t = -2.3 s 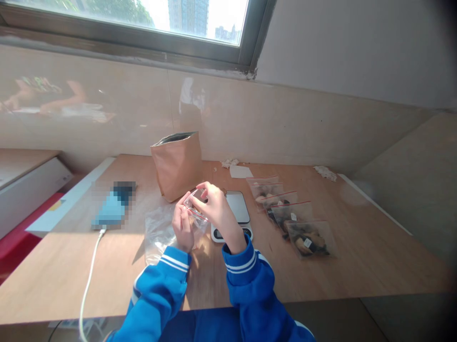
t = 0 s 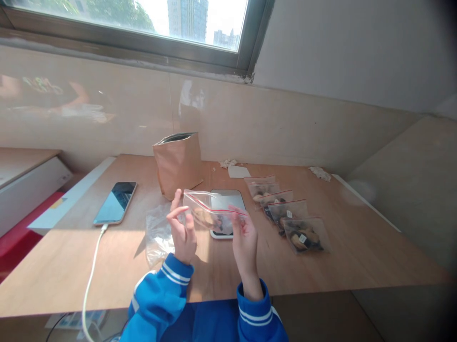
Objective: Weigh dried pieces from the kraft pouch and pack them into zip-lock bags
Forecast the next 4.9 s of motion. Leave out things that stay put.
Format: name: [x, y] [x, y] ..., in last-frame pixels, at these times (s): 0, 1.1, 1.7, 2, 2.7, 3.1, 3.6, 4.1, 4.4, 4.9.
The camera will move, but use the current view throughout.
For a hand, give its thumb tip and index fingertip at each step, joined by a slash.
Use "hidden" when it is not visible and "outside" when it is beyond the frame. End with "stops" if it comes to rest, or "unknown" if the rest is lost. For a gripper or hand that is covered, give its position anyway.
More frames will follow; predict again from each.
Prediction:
clear zip-lock bag of dried pieces: [214, 215] [219, 230] [220, 235] [217, 236] [219, 238] [220, 238] [220, 240] [220, 240] stops
left hand: [191, 214]/[188, 209] [197, 214]/[195, 213] [197, 220]/[195, 220] [197, 220]/[198, 220] [200, 222]/[197, 223] [203, 224]/[202, 225] [202, 225]/[201, 226] [208, 228]/[207, 229] [210, 231]/[210, 231] [212, 232]/[210, 233]
right hand: [233, 213]/[228, 207] [243, 222]/[238, 221] [247, 223]/[241, 225] [245, 223]/[238, 224] [241, 226]/[240, 226] [236, 227]/[236, 219] [236, 228]/[234, 226] [231, 231]/[229, 232] [231, 231]/[229, 232] [225, 233]/[225, 236]

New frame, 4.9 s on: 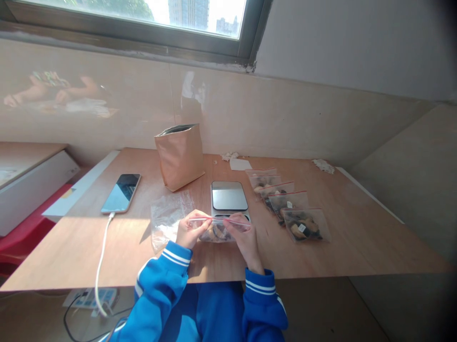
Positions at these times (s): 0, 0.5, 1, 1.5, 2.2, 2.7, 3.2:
right hand: [225, 221]/[225, 224] [220, 223]/[219, 220] [224, 218]/[225, 222] [237, 219]/[236, 210] [220, 222]/[220, 216] [221, 218]/[220, 222] [231, 225]/[230, 226]

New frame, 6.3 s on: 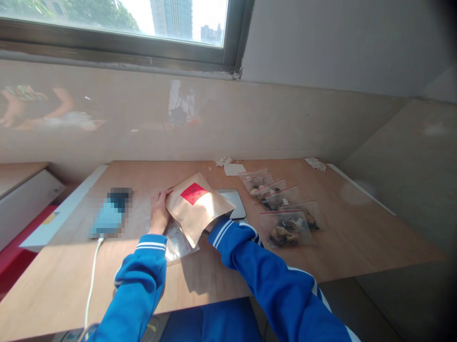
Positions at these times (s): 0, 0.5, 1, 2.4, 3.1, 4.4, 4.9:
kraft paper pouch with red label: [196, 206] [192, 202] [189, 200] [188, 194] [188, 193] [190, 207] [186, 197]

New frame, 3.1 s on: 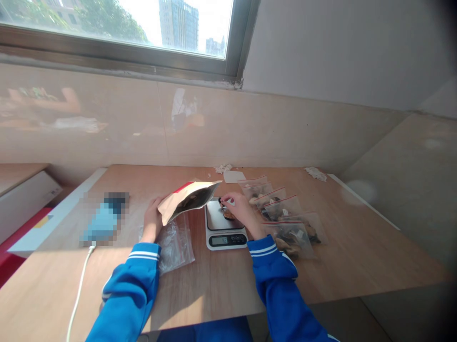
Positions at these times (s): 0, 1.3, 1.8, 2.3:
kraft paper pouch with red label: [186, 200] [187, 215] [184, 204] [180, 195]

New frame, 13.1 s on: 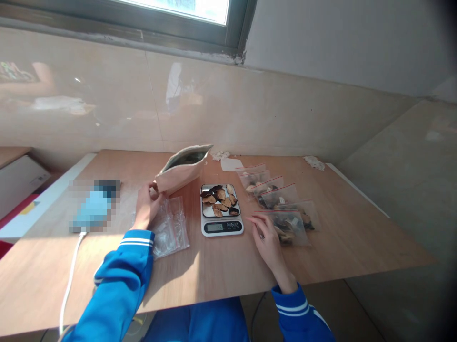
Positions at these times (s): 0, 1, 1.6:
kraft paper pouch with red label: [181, 171] [176, 169] [171, 163]
left hand: [164, 191]/[158, 184] [156, 196]/[143, 181] [165, 207]/[161, 211]
right hand: [256, 224]/[246, 219] [236, 222]/[230, 212] [251, 234]/[240, 239]

